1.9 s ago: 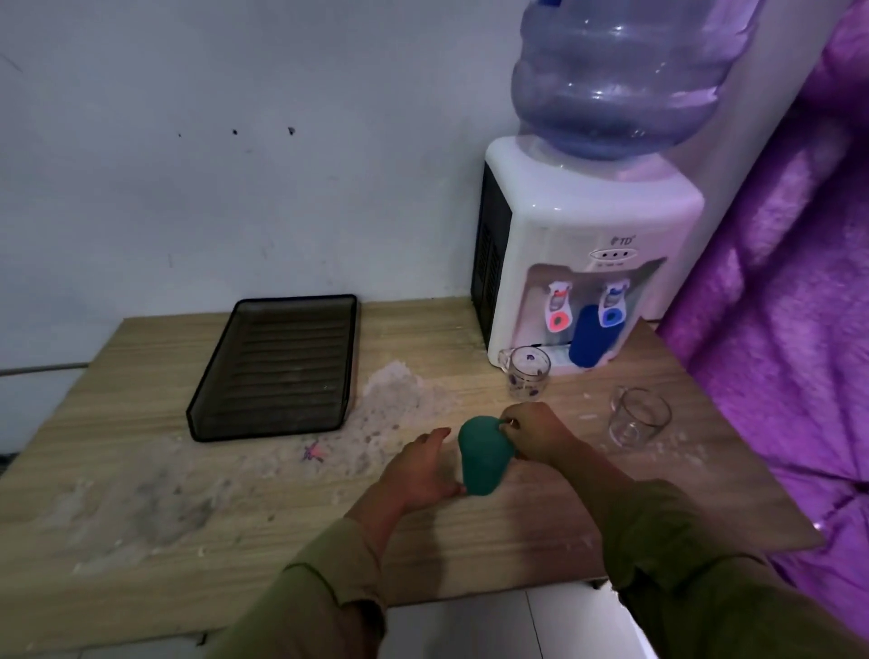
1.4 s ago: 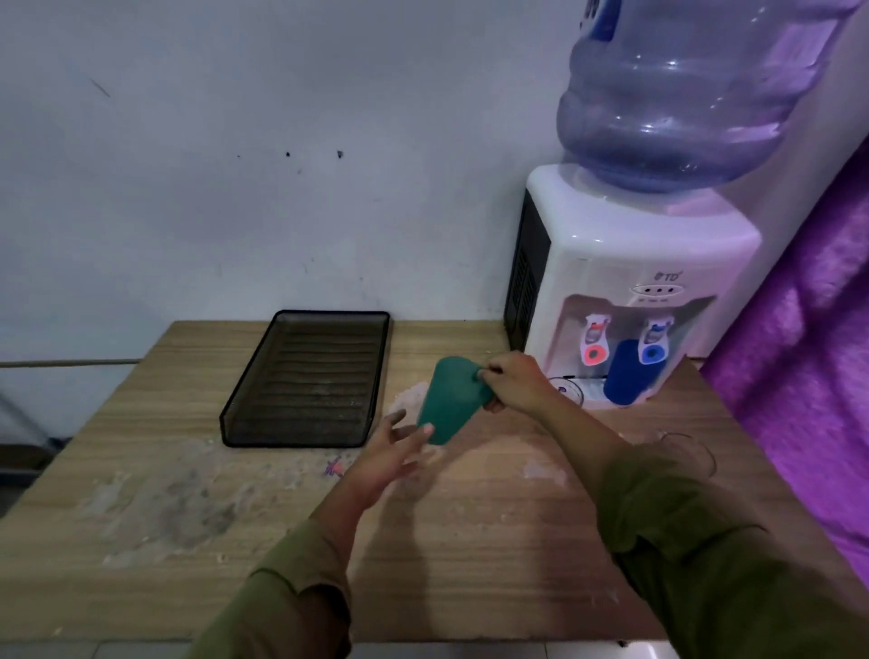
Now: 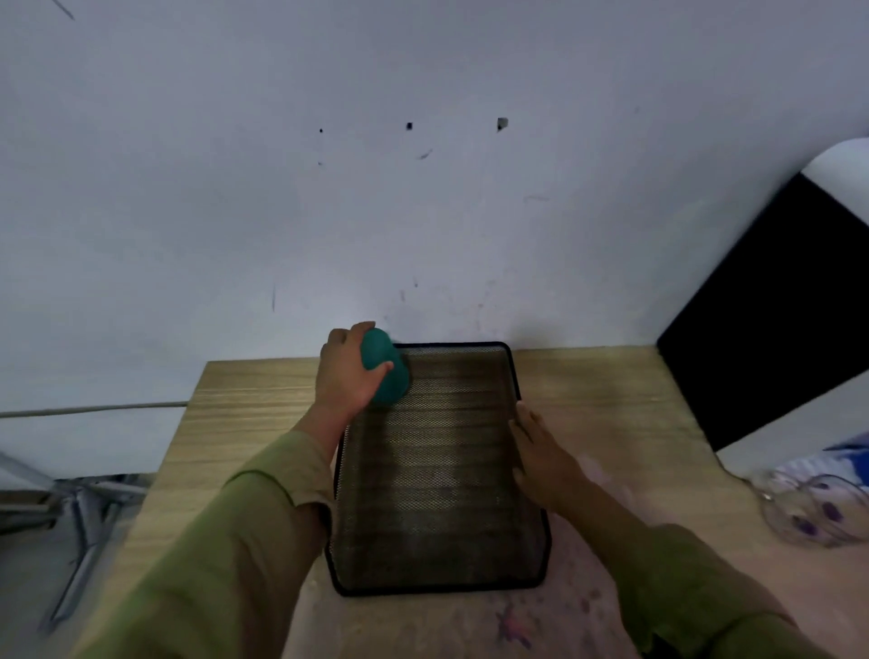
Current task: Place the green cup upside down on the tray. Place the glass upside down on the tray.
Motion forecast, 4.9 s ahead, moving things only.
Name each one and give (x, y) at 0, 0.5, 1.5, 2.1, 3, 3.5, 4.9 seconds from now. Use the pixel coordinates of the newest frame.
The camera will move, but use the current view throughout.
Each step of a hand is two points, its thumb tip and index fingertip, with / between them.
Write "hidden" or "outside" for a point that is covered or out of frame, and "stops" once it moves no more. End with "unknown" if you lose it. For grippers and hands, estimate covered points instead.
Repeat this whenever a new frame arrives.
glass mug with blue pattern: (812, 511) (812, 511) (812, 511) (822, 507) (701, 472) (566, 435) (474, 373)
left hand: (390, 365)/(371, 323) (390, 374)/(378, 329) (678, 589)/(640, 533) (699, 611)/(647, 550) (676, 485)/(681, 466) (528, 450)/(540, 435) (440, 498)/(425, 436)
right hand: (513, 465)/(514, 412) (516, 464)/(514, 411) (777, 584)/(780, 571) (809, 528)/(840, 500) (711, 519)/(715, 459) (573, 481)/(577, 433) (462, 389)/(485, 340)

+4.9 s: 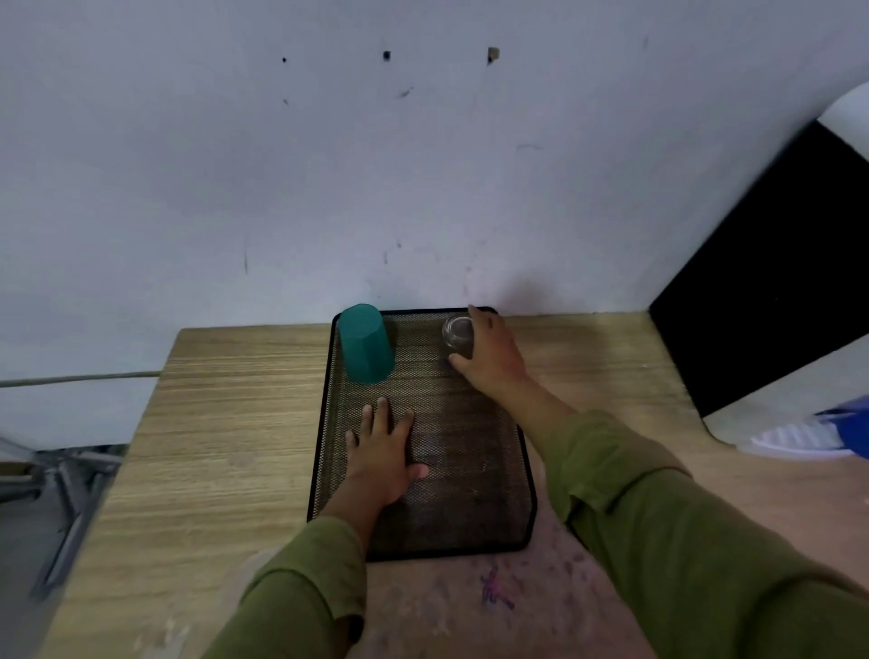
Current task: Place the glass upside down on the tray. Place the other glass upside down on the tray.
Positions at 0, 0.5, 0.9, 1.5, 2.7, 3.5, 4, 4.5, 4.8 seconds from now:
plain clear glass mug: outside outside outside outside (640, 482) (464, 424) (478, 411) (487, 410) (470, 402)
left hand: (425, 465)/(409, 404) (432, 465)/(416, 413) (650, 538)/(601, 484) (739, 615)/(691, 536) (646, 537)/(646, 514) (473, 438)/(449, 404) (475, 430)/(489, 380) (495, 425)/(508, 371) (599, 474)/(587, 432)
right hand: (448, 356)/(472, 305) (572, 447)/(586, 405) (755, 570)/(751, 532) outside (657, 528)/(670, 494) (526, 501)/(518, 455) (525, 495)/(528, 444) (531, 493)/(536, 446) (628, 499)/(625, 463)

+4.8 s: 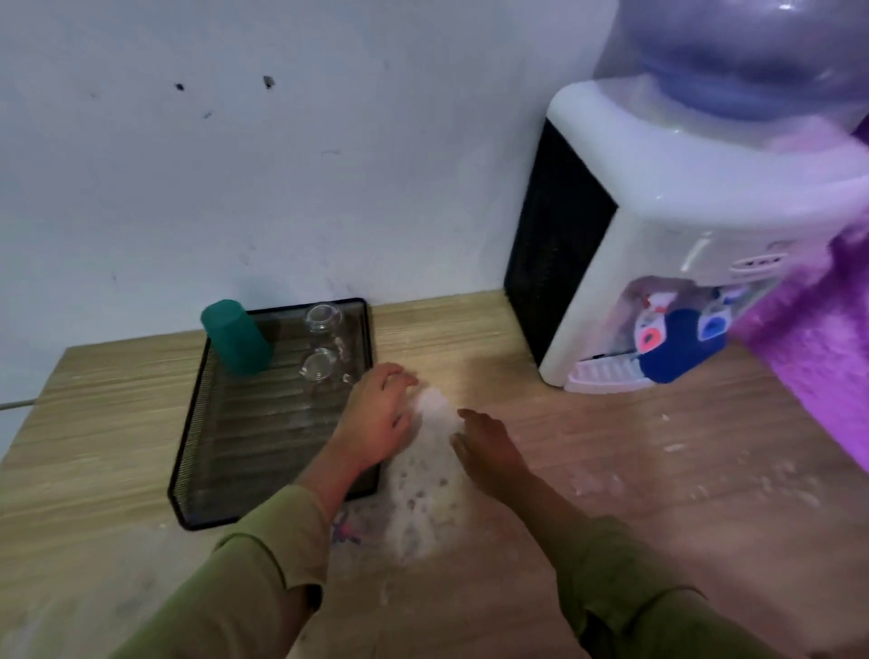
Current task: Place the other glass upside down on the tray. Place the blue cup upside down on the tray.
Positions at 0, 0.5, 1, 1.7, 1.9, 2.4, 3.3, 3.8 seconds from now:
blue plastic cup: (679, 347) (679, 347) (679, 344) (674, 386) (626, 404) (400, 420) (224, 408) (214, 406)
left hand: (410, 414)/(410, 385) (527, 481)/(495, 427) (521, 481)/(492, 425) (520, 480)/(496, 457) (475, 477)/(456, 450) (229, 488)/(218, 456) (162, 477)/(174, 441) (175, 473)/(182, 447)
right hand: (453, 438)/(459, 412) (623, 416)/(635, 404) (652, 367)/(686, 348) (650, 399)/(658, 391) (598, 425)/(620, 422) (381, 456)/(418, 410) (215, 418)/(226, 367) (215, 416)/(220, 372)

